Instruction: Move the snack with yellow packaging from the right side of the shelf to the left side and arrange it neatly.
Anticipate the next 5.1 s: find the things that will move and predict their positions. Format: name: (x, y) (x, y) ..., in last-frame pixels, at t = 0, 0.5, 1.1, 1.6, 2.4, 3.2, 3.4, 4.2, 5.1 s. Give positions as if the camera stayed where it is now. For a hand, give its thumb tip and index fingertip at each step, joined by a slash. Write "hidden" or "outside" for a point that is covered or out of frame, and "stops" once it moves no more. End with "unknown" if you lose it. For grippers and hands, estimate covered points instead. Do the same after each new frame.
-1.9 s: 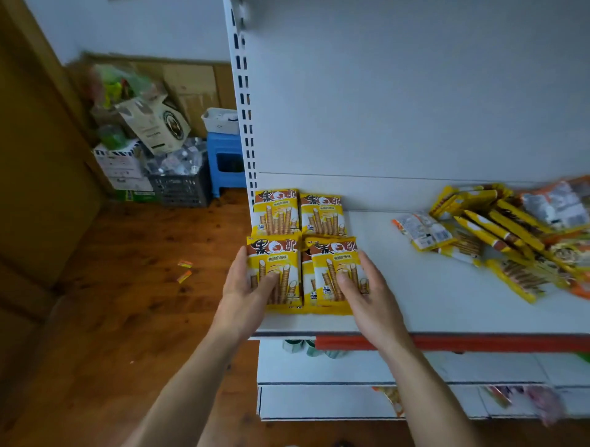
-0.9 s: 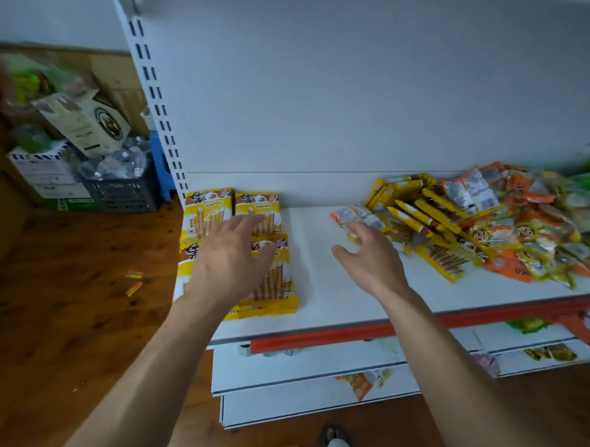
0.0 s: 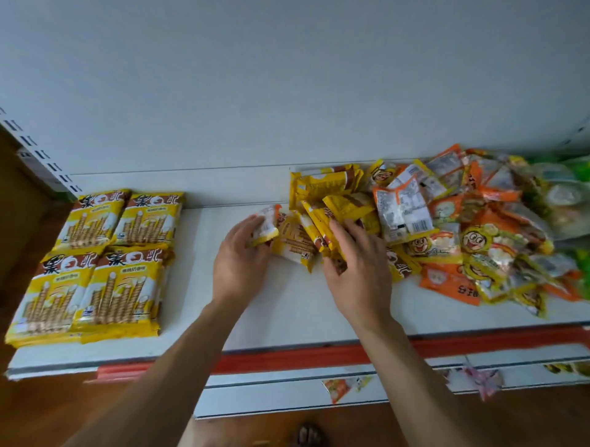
yellow wafer roll packet: hidden hidden hidden (308, 224) (208, 191) outside outside (76, 207) (93, 214)
yellow wafer roll packet: hidden hidden hidden (346, 199) (326, 190) (142, 205) (104, 196) (99, 213) (122, 215)
small orange and yellow snack pouch: (266, 224) (341, 188) (396, 230) stops
left hand: (262, 244)/(260, 217) (326, 205)/(343, 177) (274, 226)/(294, 195) (316, 244)/(300, 206) (210, 221)/(203, 208) outside outside (46, 203)/(46, 190) (72, 216)/(69, 202)
right hand: (325, 259)/(334, 222) (296, 271)/(296, 245) (322, 247)/(322, 224) (352, 202)/(362, 188) (372, 155)/(366, 157) (179, 179)/(166, 185) (136, 178)/(135, 168) (116, 211)/(112, 202) (119, 224)/(128, 202)

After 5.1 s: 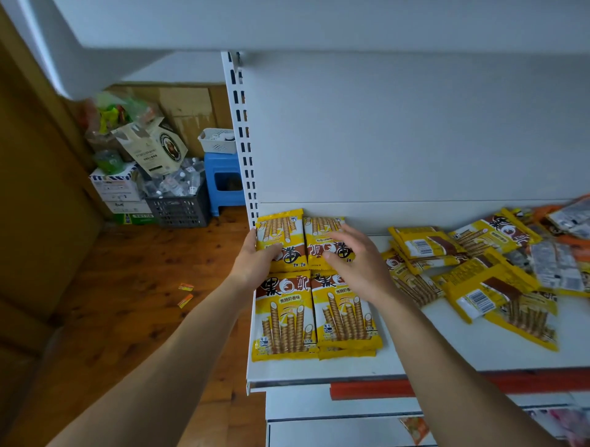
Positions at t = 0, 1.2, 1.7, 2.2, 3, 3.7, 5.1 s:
yellow wafer roll packet: (412, 284) (420, 276) (401, 264) (413, 263) (413, 263) hidden hidden
yellow wafer roll packet: (433, 263) (433, 263) (446, 214) (453, 211) (376, 242) (368, 242) (368, 242)
yellow wafer roll packet: (426, 243) (458, 246) (463, 222) (464, 238) (358, 237) (441, 284) (403, 328)
yellow wafer roll packet: (486, 286) (486, 286) (486, 286) (486, 286) (486, 286) (485, 290) (471, 262)
left hand: (278, 241)/(259, 228) (448, 295)/(421, 249) (412, 286)/(405, 255) (453, 238)/(428, 228) (348, 228)/(331, 222) (431, 262)/(413, 246) (452, 268)/(421, 248)
right hand: (325, 250)/(325, 231) (454, 275)/(459, 231) (458, 232)/(458, 224) (456, 235)/(449, 232) (391, 241)/(389, 244) (487, 303)/(468, 261) (489, 245)/(465, 269)

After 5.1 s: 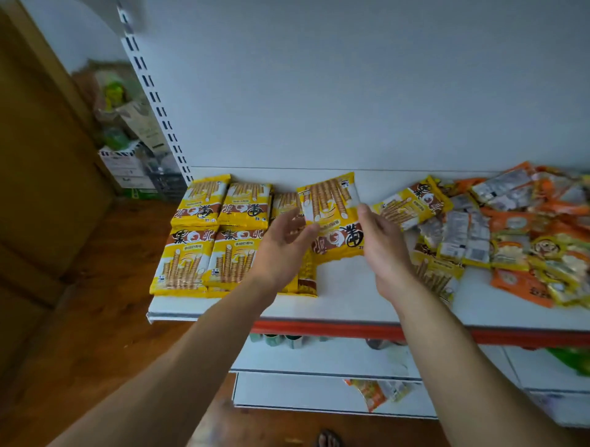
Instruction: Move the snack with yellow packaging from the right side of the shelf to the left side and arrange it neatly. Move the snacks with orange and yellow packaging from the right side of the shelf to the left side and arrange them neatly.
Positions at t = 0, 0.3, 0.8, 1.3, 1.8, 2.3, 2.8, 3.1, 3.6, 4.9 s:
yellow wafer roll packet: (332, 217) (303, 248) (283, 264) (297, 265) (297, 265) (297, 265) (297, 265) (297, 265) (297, 265) hidden
yellow wafer roll packet: (413, 205) (413, 205) (413, 205) (413, 205) (407, 207) (379, 194) (297, 187) (249, 201) (294, 238) (279, 262)
yellow wafer roll packet: (435, 276) (435, 276) (435, 276) (435, 276) (416, 272) (479, 231) (363, 199) (302, 203) (293, 199) (289, 207)
small orange and yellow snack pouch: (466, 238) (466, 238) (466, 238) (466, 238) (466, 238) (466, 238) (466, 238) (466, 238) (466, 238) (444, 256)
left hand: (315, 221)/(302, 206) (263, 243)/(256, 217) (249, 258)/(246, 240) (283, 237)/(283, 229) (410, 228)/(393, 193) (400, 204)/(393, 192) (317, 208)/(316, 189) (255, 215)/(252, 200) (292, 271)/(313, 238) (428, 251)/(411, 221)
right hand: (361, 204)/(347, 228) (331, 233)/(325, 239) (298, 255)/(306, 259) (335, 251)/(344, 243) (409, 276)/(409, 251) (504, 215)/(501, 203) (374, 199)/(368, 189) (297, 212)/(289, 207) (308, 215)/(299, 199) (433, 248)/(449, 233)

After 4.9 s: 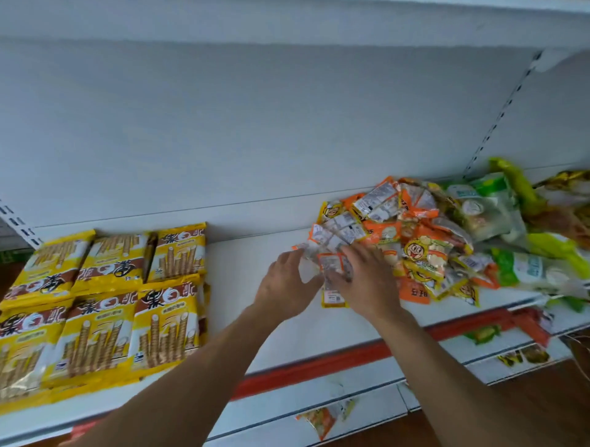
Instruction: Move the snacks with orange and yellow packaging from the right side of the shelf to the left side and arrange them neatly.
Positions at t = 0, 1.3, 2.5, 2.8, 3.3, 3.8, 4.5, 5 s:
small orange and yellow snack pouch: (334, 278) (340, 284) (299, 273) (304, 261) (283, 264) (279, 258) (265, 247) (275, 248)
small orange and yellow snack pouch: (307, 253) (266, 280) (245, 280) (245, 267) (245, 268) (244, 265) (232, 249) (233, 253)
small orange and yellow snack pouch: (336, 230) (310, 237) (317, 235) (317, 235) (317, 235) (317, 235) (317, 235) (304, 238)
small orange and yellow snack pouch: hidden hidden hidden (350, 245) (350, 245) (350, 245) (350, 245) (351, 258)
left hand: (322, 274)/(305, 247) (297, 263)/(287, 250) (282, 280)/(255, 254) (269, 266)/(255, 246) (272, 274)/(260, 254) (259, 276)/(251, 253) (245, 263)/(237, 238) (280, 255)/(284, 241)
right hand: (328, 270)/(341, 251) (336, 273)/(336, 262) (291, 290)/(290, 262) (297, 274)/(304, 256) (285, 276)/(279, 260) (275, 269)/(276, 245) (263, 256)/(261, 241) (306, 239)/(303, 227)

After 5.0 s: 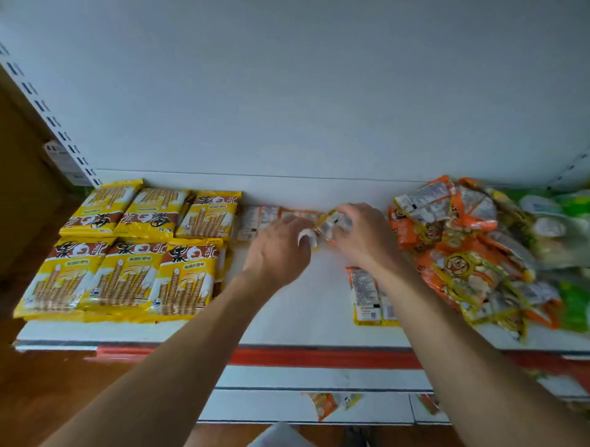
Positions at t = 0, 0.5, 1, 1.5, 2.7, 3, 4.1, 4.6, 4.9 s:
small orange and yellow snack pouch: (332, 224) (346, 233) (346, 233) (346, 233) (346, 233) (352, 233) (364, 272) (319, 196) (272, 202)
small orange and yellow snack pouch: (372, 297) (350, 298) (296, 290) (288, 295) (252, 274) stops
small orange and yellow snack pouch: (373, 257) (372, 269) (347, 289) (341, 294) (303, 279) stops
small orange and yellow snack pouch: (466, 272) (466, 272) (466, 272) (466, 272) (466, 272) (457, 277) (424, 294) (416, 262) (323, 204)
left hand: (304, 237)/(312, 223) (339, 307)/(336, 264) (324, 303)/(316, 265) (305, 297)/(304, 261) (276, 270)/(279, 247) (355, 251)/(354, 224) (381, 294)/(368, 249) (334, 197)/(326, 185) (274, 206)/(277, 189)
right hand: (336, 226)/(336, 212) (351, 267)/(365, 253) (334, 289)/(329, 262) (329, 289)/(333, 261) (304, 263)/(307, 254) (399, 261)/(404, 242) (384, 328)/(392, 279) (422, 270)/(411, 245) (336, 217)/(325, 199)

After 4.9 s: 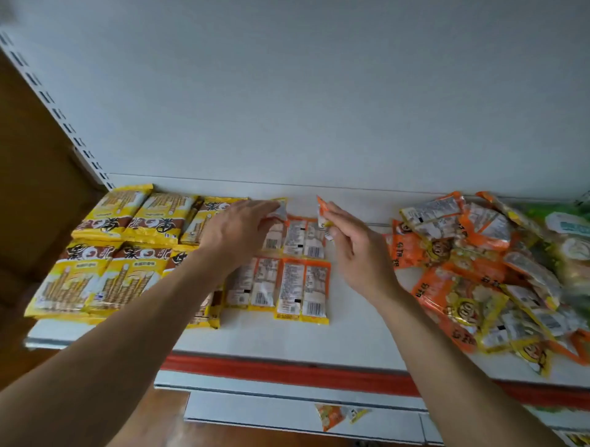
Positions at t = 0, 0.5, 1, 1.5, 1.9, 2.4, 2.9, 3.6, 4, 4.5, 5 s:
small orange and yellow snack pouch: (273, 210) (265, 227) (262, 226) stops
small orange and yellow snack pouch: (324, 215) (291, 234) (292, 233) (299, 232) (305, 231) stops
small orange and yellow snack pouch: hidden hidden hidden hidden (426, 252) (448, 244) (377, 245) (289, 277) (275, 252) (249, 270) (263, 284)
small orange and yellow snack pouch: hidden hidden hidden hidden hidden (472, 286) (451, 292) (333, 283) (321, 276) (321, 271) (294, 283)
left hand: (274, 215)/(278, 198) (274, 232)/(276, 207) (268, 239)/(280, 219) (321, 240)/(331, 225) (426, 268)/(418, 218) (445, 241)/(444, 217) (349, 226)/(369, 231) (298, 264)/(297, 254) (269, 237)/(262, 226) (253, 247)/(235, 219) (268, 274)/(271, 241)
right hand: (335, 229)/(325, 209) (295, 224)/(295, 205) (286, 236)/(296, 211) (367, 251)/(371, 232) (414, 317)/(431, 278) (429, 328)/(438, 287) (466, 302)/(456, 273) (334, 268)/(317, 262) (324, 260)/(310, 251) (326, 254)/(324, 257) (296, 265)/(308, 235)

